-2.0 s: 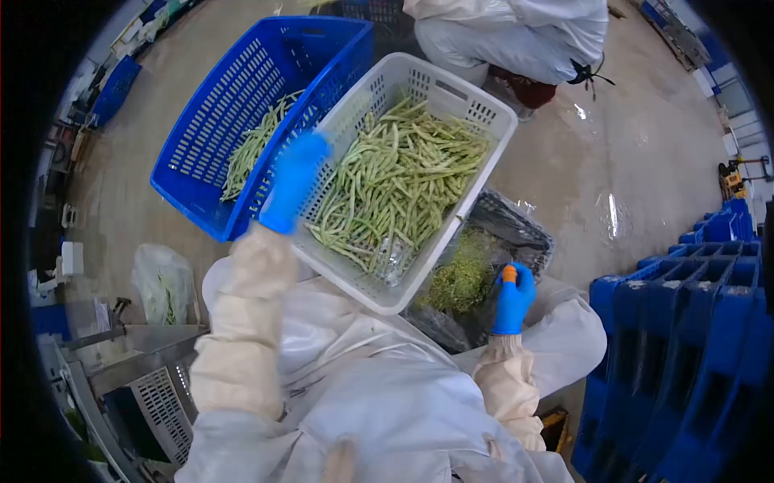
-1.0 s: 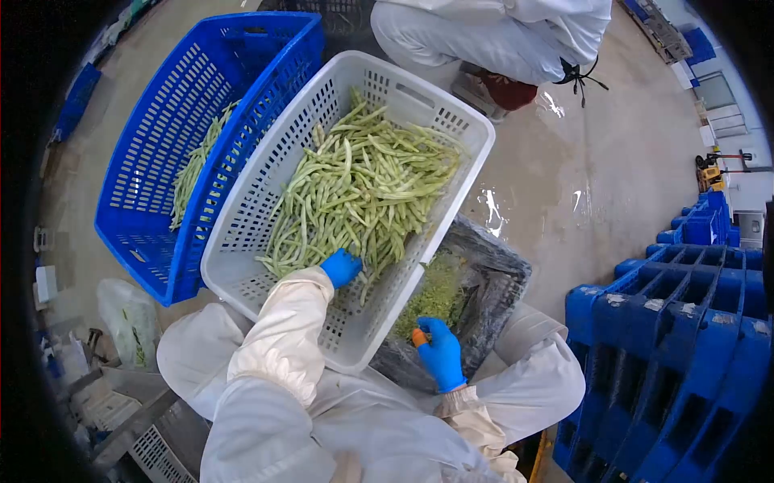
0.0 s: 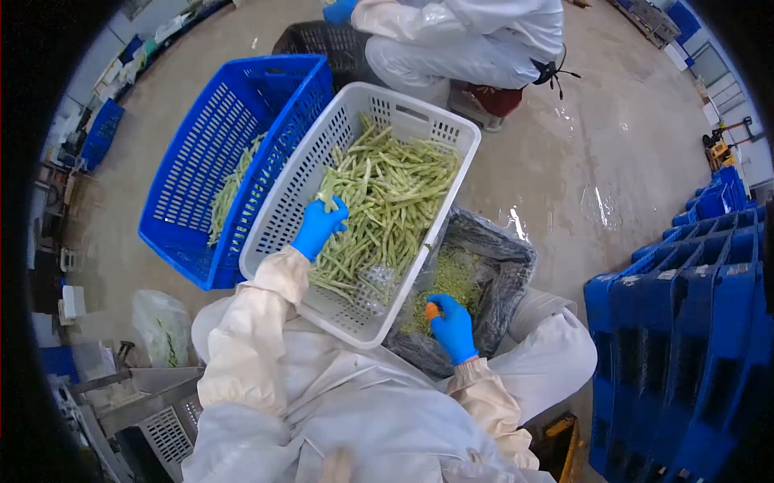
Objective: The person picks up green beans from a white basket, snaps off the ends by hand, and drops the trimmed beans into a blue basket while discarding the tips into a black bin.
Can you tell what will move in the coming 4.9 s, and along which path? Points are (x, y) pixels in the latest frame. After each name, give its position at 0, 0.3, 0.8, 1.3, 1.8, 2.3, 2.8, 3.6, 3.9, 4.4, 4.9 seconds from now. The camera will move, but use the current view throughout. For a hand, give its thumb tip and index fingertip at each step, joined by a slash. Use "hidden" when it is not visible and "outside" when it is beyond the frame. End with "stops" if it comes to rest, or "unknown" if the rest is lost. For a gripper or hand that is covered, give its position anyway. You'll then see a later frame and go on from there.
small bunch of green beans: (328, 193) (386, 245) (467, 288) (424, 276) (428, 285) (448, 315) (429, 316) (440, 330) (419, 316) (361, 273) (381, 273)
left hand: (347, 214)/(344, 213) (398, 231)/(395, 230) (484, 288)/(485, 286) (424, 247)/(433, 233) (444, 280)/(454, 267) (455, 320)/(453, 313) (438, 319)/(450, 314) (449, 330)/(456, 320) (426, 293)/(429, 283) (352, 257)/(360, 245) (341, 262)/(339, 237)
right hand: (432, 307)/(433, 300) (476, 309)/(481, 296) (480, 328)/(474, 316) (478, 340)/(471, 325) (473, 331)/(471, 318) (488, 329)/(486, 317) (482, 338)/(470, 330) (490, 333)/(480, 328) (506, 320)/(499, 315) (452, 339)/(442, 327) (469, 326)/(466, 319)

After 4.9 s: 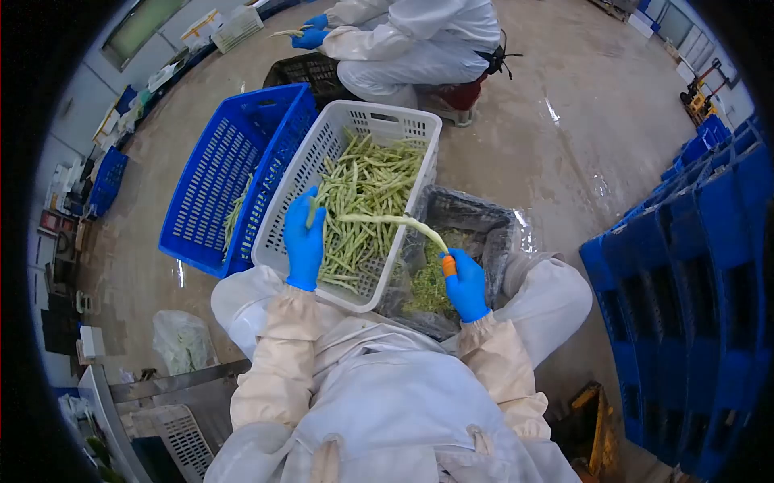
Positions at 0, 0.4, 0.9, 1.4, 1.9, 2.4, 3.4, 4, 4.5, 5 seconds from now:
small bunch of green beans: (357, 219) (401, 261) (314, 224) (388, 248) (390, 260) (408, 258) (290, 230) (369, 250) (398, 239) (395, 264)
left hand: (324, 211)/(322, 193) (406, 262)/(424, 242) (296, 197)/(307, 191) (401, 248)/(407, 243) (415, 265)/(415, 256) (425, 266)/(417, 259) (270, 189)/(293, 197) (341, 200)/(365, 210) (406, 225)/(411, 231) (395, 262)/(402, 260)
right hand: (443, 262)/(441, 259) (438, 268)/(437, 259) (519, 254)/(515, 251) (452, 255)/(454, 244) (443, 260)/(440, 249) (437, 252)/(431, 248) (443, 264)/(443, 251) (404, 288)/(403, 278) (416, 286)/(413, 280) (449, 257)/(448, 243)

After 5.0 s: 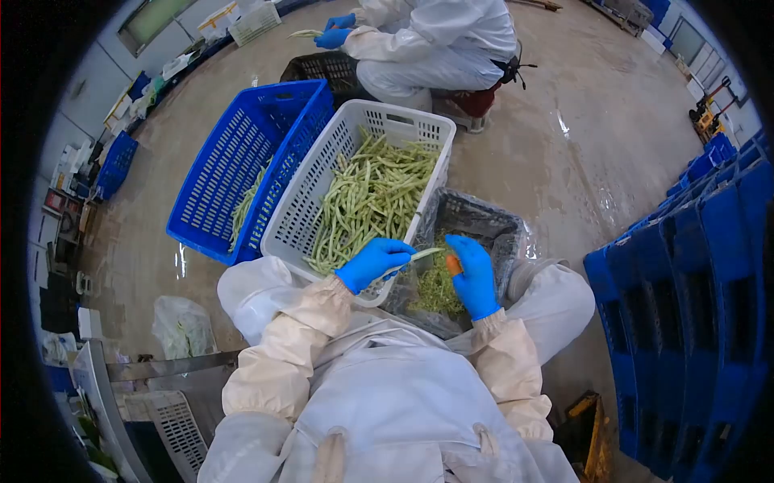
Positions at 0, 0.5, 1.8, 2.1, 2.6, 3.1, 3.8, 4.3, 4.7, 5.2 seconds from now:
curved green bean: hidden hidden hidden hidden (379, 221) (386, 232) (391, 280) (382, 277) (371, 240) (380, 259)
left hand: (407, 257)/(414, 256) (413, 266)/(419, 264) (364, 250)/(359, 249) (372, 257)/(366, 254) (393, 241)/(399, 242) (397, 238)/(400, 240) (386, 285)/(392, 282) (376, 284)/(383, 279) (370, 256)/(376, 253) (372, 269)/(377, 261)
right hand: (460, 255)/(460, 242) (444, 262)/(442, 254) (431, 275)/(440, 267) (426, 271)/(431, 264) (413, 265)/(413, 255) (416, 279)/(416, 272) (432, 269)/(429, 257) (427, 276)/(422, 272) (428, 269)/(423, 268) (422, 257)/(419, 243)

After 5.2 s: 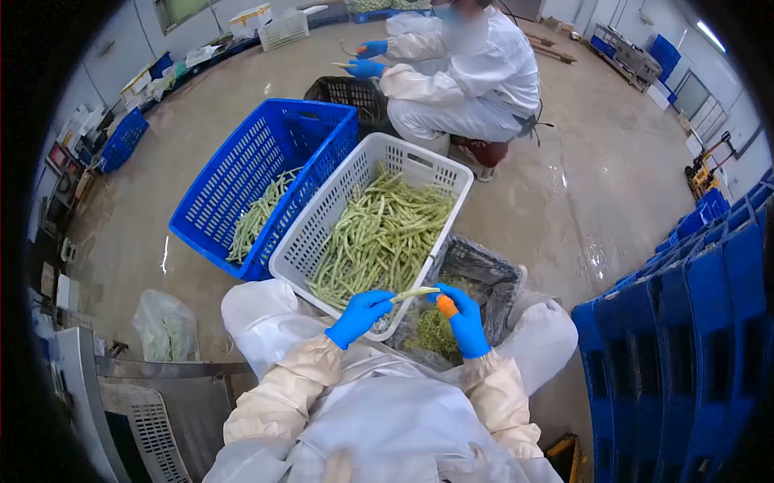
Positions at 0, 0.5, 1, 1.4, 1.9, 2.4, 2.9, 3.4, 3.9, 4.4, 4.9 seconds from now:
wavy pale green bean: hidden hidden hidden hidden (394, 257) (435, 310) (411, 291) (413, 298) (384, 240) (423, 269) (441, 289)
left hand: (389, 306)/(393, 299) (386, 292)/(393, 293) (308, 211)/(303, 206) (385, 243)/(385, 251) (397, 276)/(396, 276) (427, 327)/(429, 319) (413, 300)/(418, 292) (423, 307)/(423, 296) (382, 224)/(392, 218) (424, 249)/(434, 244) (439, 287)/(440, 285)
right hand: (442, 300)/(439, 287) (427, 312)/(420, 311) (456, 312)/(459, 309) (430, 314)/(432, 312) (440, 302)/(441, 296) (446, 310)/(442, 302) (463, 312)/(456, 302) (463, 308)/(454, 305) (481, 309)/(479, 305) (443, 317)/(436, 312) (456, 307)/(453, 303)

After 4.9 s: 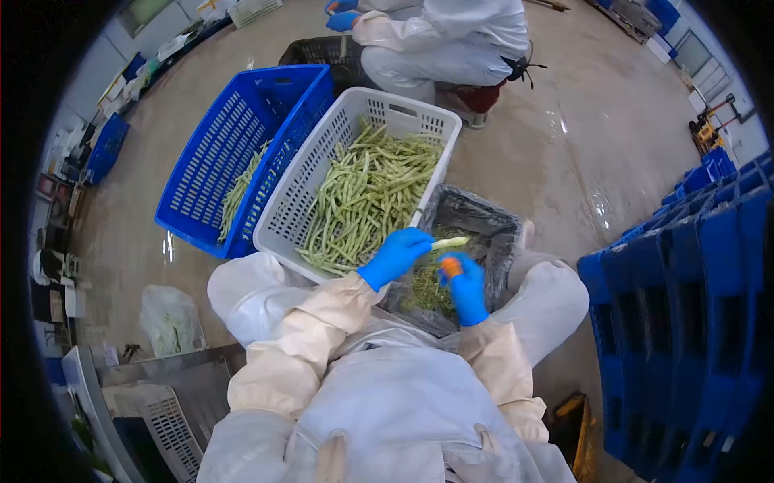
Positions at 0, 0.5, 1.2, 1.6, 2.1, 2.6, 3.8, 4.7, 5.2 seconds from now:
wavy pale green bean: (429, 246) (213, 178) hidden hidden hidden hidden hidden hidden hidden
pale green bean: hidden hidden (341, 209) (396, 216) (426, 228) (404, 266) (347, 217) hidden hidden
left hand: (426, 244)/(428, 241) (279, 184)/(274, 183) (342, 202)/(341, 191) (399, 219)/(391, 198) (421, 232)/(421, 220) (398, 266)/(407, 264) (339, 222)/(347, 226) (339, 254)/(339, 254) (360, 226)/(372, 218)
right hand: (447, 265)/(443, 261) (461, 270)/(463, 263) (430, 260)/(430, 252) (418, 270)/(418, 253) (426, 278)/(424, 266) (461, 259)/(459, 244) (433, 266)/(428, 268) (424, 273)/(426, 267) (425, 255)/(426, 245)

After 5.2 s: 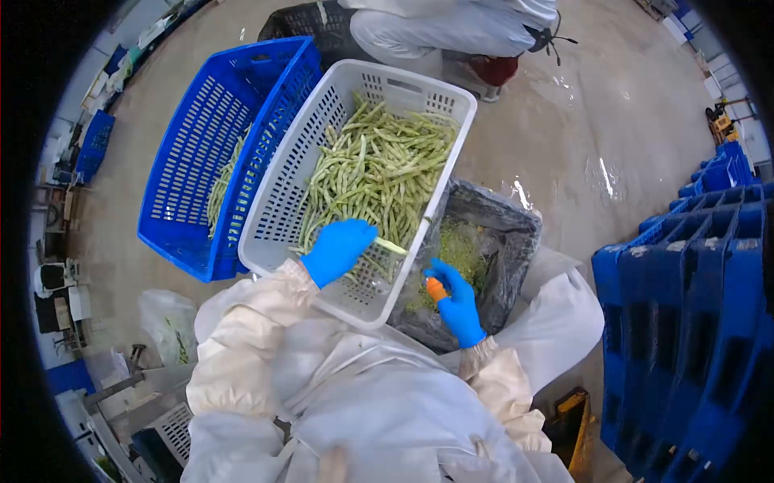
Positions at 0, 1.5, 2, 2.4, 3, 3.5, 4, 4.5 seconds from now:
long green bean: (370, 239) (401, 243) (420, 251) (408, 262) (371, 284) (189, 190) hidden hidden
left hand: (356, 243)/(370, 233) (390, 248)/(398, 239) (408, 271)/(413, 258) (396, 251)/(408, 246) (371, 280)/(382, 270) (291, 196)/(289, 192) (374, 263)/(374, 263) (383, 250)/(387, 248)
right hand: (433, 282)/(435, 267) (450, 299)/(441, 295) (479, 283)/(476, 280) (430, 323)/(421, 319) (497, 274)/(491, 270) (463, 290)/(467, 290) (439, 291)/(440, 286) (436, 281)/(441, 264)

